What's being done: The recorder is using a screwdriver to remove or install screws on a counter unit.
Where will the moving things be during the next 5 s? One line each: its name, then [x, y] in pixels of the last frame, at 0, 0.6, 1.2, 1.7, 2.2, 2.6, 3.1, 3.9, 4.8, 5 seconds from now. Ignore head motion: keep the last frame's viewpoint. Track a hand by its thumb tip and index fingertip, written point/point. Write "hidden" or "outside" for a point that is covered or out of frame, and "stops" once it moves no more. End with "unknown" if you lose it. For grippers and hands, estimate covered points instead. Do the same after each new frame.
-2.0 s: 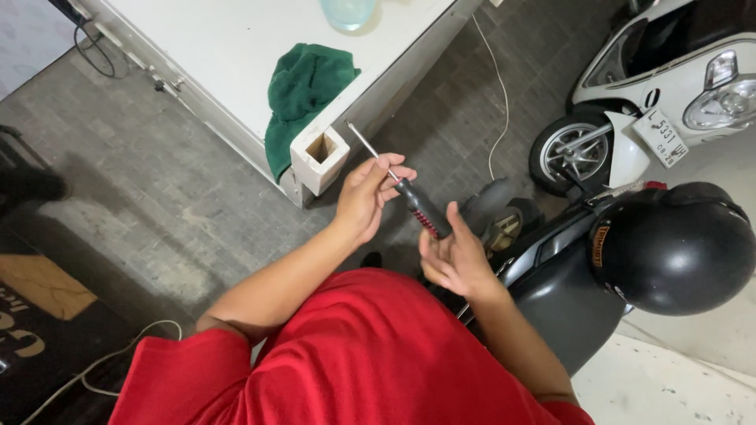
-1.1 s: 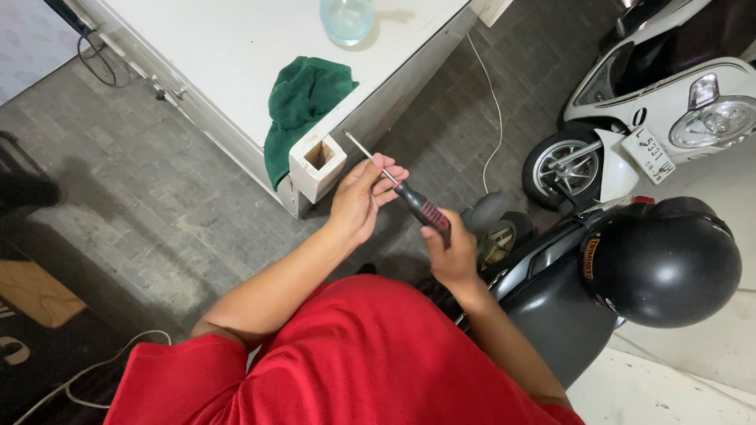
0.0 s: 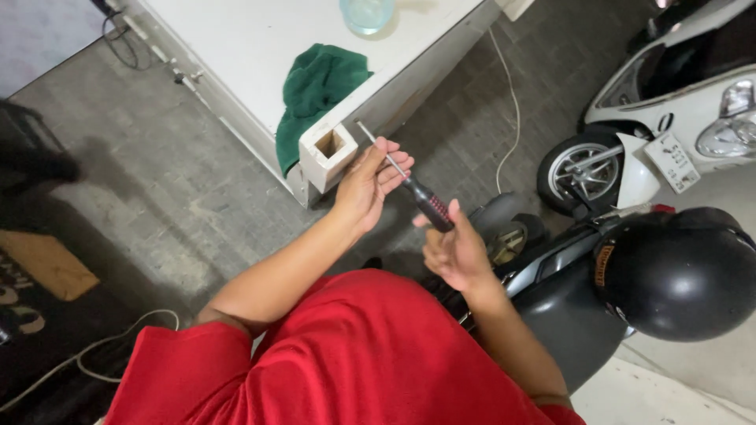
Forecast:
screwdriver with black and red handle: [409, 182] [410, 178] [406, 179] [409, 178] [411, 178] [398, 168] [528, 84] [535, 70] [526, 77] [539, 65]
left hand: [378, 143]/[393, 148] [376, 137]/[391, 142] [369, 135]/[385, 139] [372, 136]/[388, 138] [378, 142]/[398, 142] [323, 215]/[360, 207] outside [476, 7]/outside [478, 15]/outside [478, 12]/outside
right hand: [459, 203]/[424, 218] [425, 216]/[440, 191] [440, 201]/[421, 210] [440, 203]/[427, 194] [411, 211]/[423, 189] [415, 209]/[421, 184] [535, 118]/[547, 94] [544, 99]/[555, 75] [541, 95]/[531, 90] [565, 67]/[550, 79]

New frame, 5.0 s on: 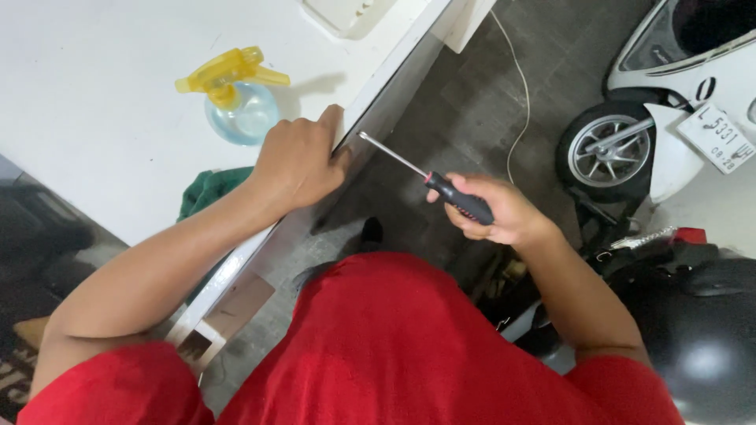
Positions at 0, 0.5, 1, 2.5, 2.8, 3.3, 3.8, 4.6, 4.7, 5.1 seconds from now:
screwdriver with black and red handle: [430, 179] [435, 186] [440, 184] [432, 189] [439, 194] [432, 192] [467, 210] [464, 228] [462, 228] [451, 228]
small metal screw: [361, 135] [363, 138] [369, 136] [372, 136] [377, 134] [374, 135] [248, 156] stops
left hand: [344, 150]/[329, 122] [348, 154]/[333, 124] [352, 155]/[338, 123] [358, 156]/[347, 119] [357, 152]/[347, 116] [347, 150]/[339, 108] [318, 75]/[313, 33] [290, 19]/[288, 18] [289, 16]/[290, 16] [271, 3]/[280, 7]
right hand: [458, 177]/[445, 191] [456, 196]/[444, 188] [441, 205]/[444, 175] [441, 196]/[420, 187] [438, 198]/[416, 187] [434, 183]/[401, 173] [466, 213]/[447, 200] [460, 226]/[454, 212] [458, 226]/[452, 213] [446, 229]/[443, 214]

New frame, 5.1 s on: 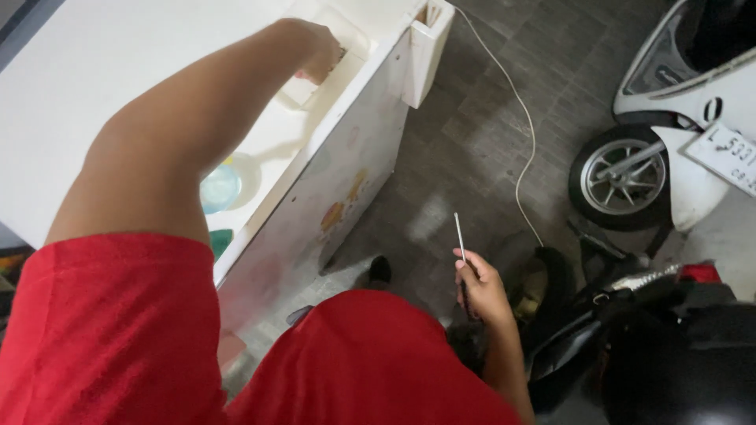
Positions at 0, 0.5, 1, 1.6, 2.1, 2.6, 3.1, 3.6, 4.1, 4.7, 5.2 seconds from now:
screwdriver with black and red handle: [464, 266] [472, 262] outside outside outside outside [310, 390] [314, 336] [312, 331] [307, 327] [302, 328]
small metal screw: hidden hidden hidden outside outside outside [292, 352] [294, 308] [292, 306] [281, 304] [278, 306]
left hand: [306, 73]/[312, 76] [340, 76]/[347, 74] outside outside outside outside [290, 352]/[294, 352] [291, 306]/[297, 303] [288, 304]/[293, 302] [294, 314]/[300, 312] [292, 311]/[293, 313]
right hand: [460, 266]/[456, 253] [471, 272]/[471, 234] outside outside outside outside [315, 412]/[324, 397] [320, 349]/[330, 342] [319, 345]/[328, 338] [324, 340]/[327, 334] [326, 337]/[319, 343]

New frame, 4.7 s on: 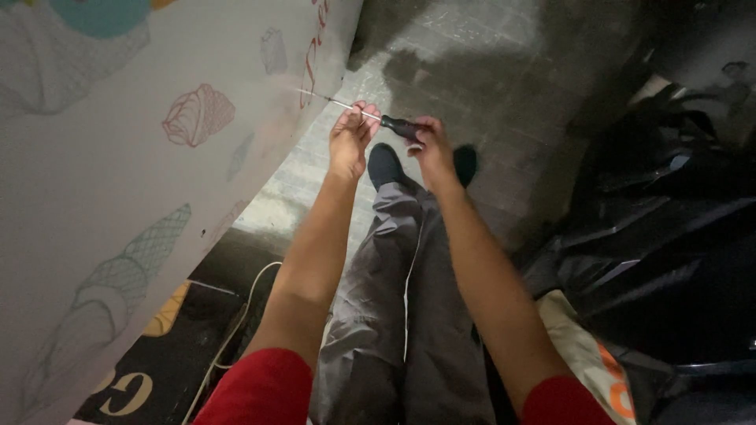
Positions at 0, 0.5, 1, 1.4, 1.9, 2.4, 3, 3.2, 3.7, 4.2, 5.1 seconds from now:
screwdriver with black and red handle: [383, 120] [376, 126] [377, 125] [373, 119] [375, 125] [375, 117] [366, 121] [366, 119] [365, 116] [367, 124] [366, 128]
small metal screw: [327, 98] [324, 103] [324, 101] [322, 97] [323, 100] [320, 98] [316, 93] [315, 94] [313, 99] [315, 99] [314, 106]
left hand: [354, 108]/[361, 102] [348, 107]/[351, 110] [352, 112]/[357, 109] [347, 103]/[349, 108] [347, 110]/[349, 106] [345, 98]/[344, 109] [336, 104]/[338, 106] [336, 103]/[337, 107] [331, 98]/[332, 108] [331, 98]/[336, 110] [326, 102]/[329, 114]
right hand: [418, 130]/[419, 121] [421, 124]/[412, 137] [427, 123]/[409, 148] [430, 120]/[408, 138] [423, 122]/[413, 128] [402, 125]/[410, 113] [411, 121]/[404, 131] [396, 130]/[411, 116] [398, 132]/[405, 121] [412, 123]/[401, 153] [408, 127]/[401, 136]

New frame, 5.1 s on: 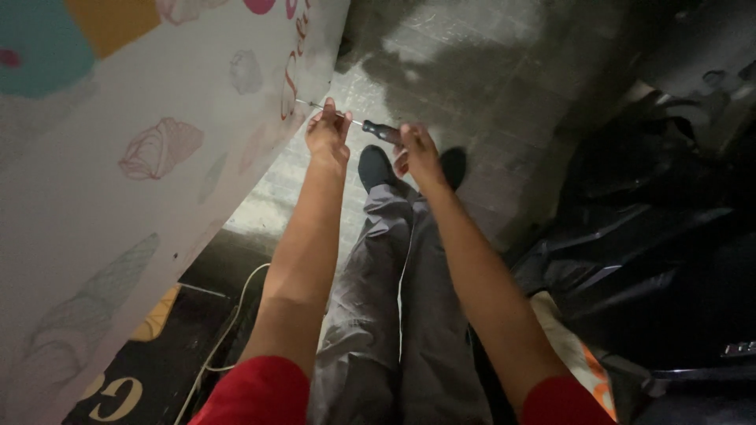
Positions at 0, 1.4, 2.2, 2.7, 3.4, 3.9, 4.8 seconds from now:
screwdriver with black and red handle: [364, 125] [386, 128] [585, 120] outside [485, 127] [474, 130] [482, 133]
left hand: [324, 99]/[327, 112] [351, 137]/[357, 136] unknown
right hand: [406, 125]/[400, 133] [419, 140]/[413, 157] [577, 188]/[549, 146] [650, 47]/outside [433, 142]/[431, 136] [415, 143]/[426, 144] [432, 151]/[430, 149]

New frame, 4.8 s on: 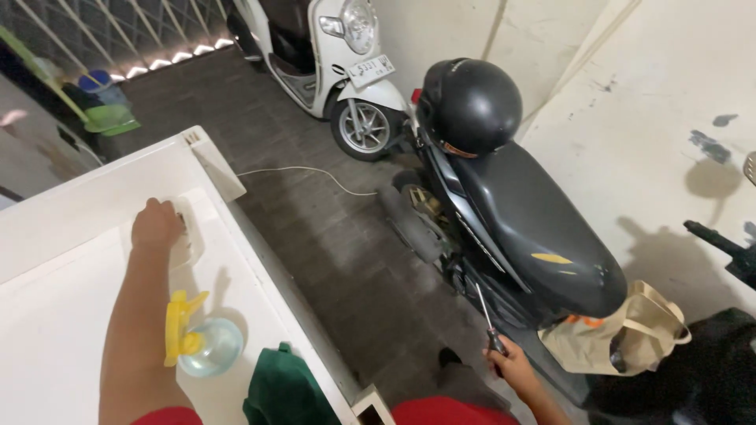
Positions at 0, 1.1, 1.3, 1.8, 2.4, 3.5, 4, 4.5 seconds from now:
screwdriver with black and red handle: [491, 332] [467, 311] [462, 284] [518, 338] [577, 352] [444, 320] [410, 313] [412, 322]
small metal screw: hidden hidden hidden [453, 365] [505, 384] [413, 337] [383, 333] [384, 344]
left hand: [175, 218]/[169, 215] [110, 201]/[107, 192] [189, 286]/[186, 277] [451, 374]/[445, 351] [504, 388]/[504, 376] [412, 339]/[411, 333] [382, 334]/[382, 341] [385, 345]/[381, 345]
right hand: [489, 353]/[487, 353] [469, 333]/[466, 330] [476, 308]/[465, 293] [544, 352]/[527, 336] [599, 358]/[581, 347] [467, 320]/[448, 316] [427, 311]/[411, 309] [426, 316]/[409, 315]

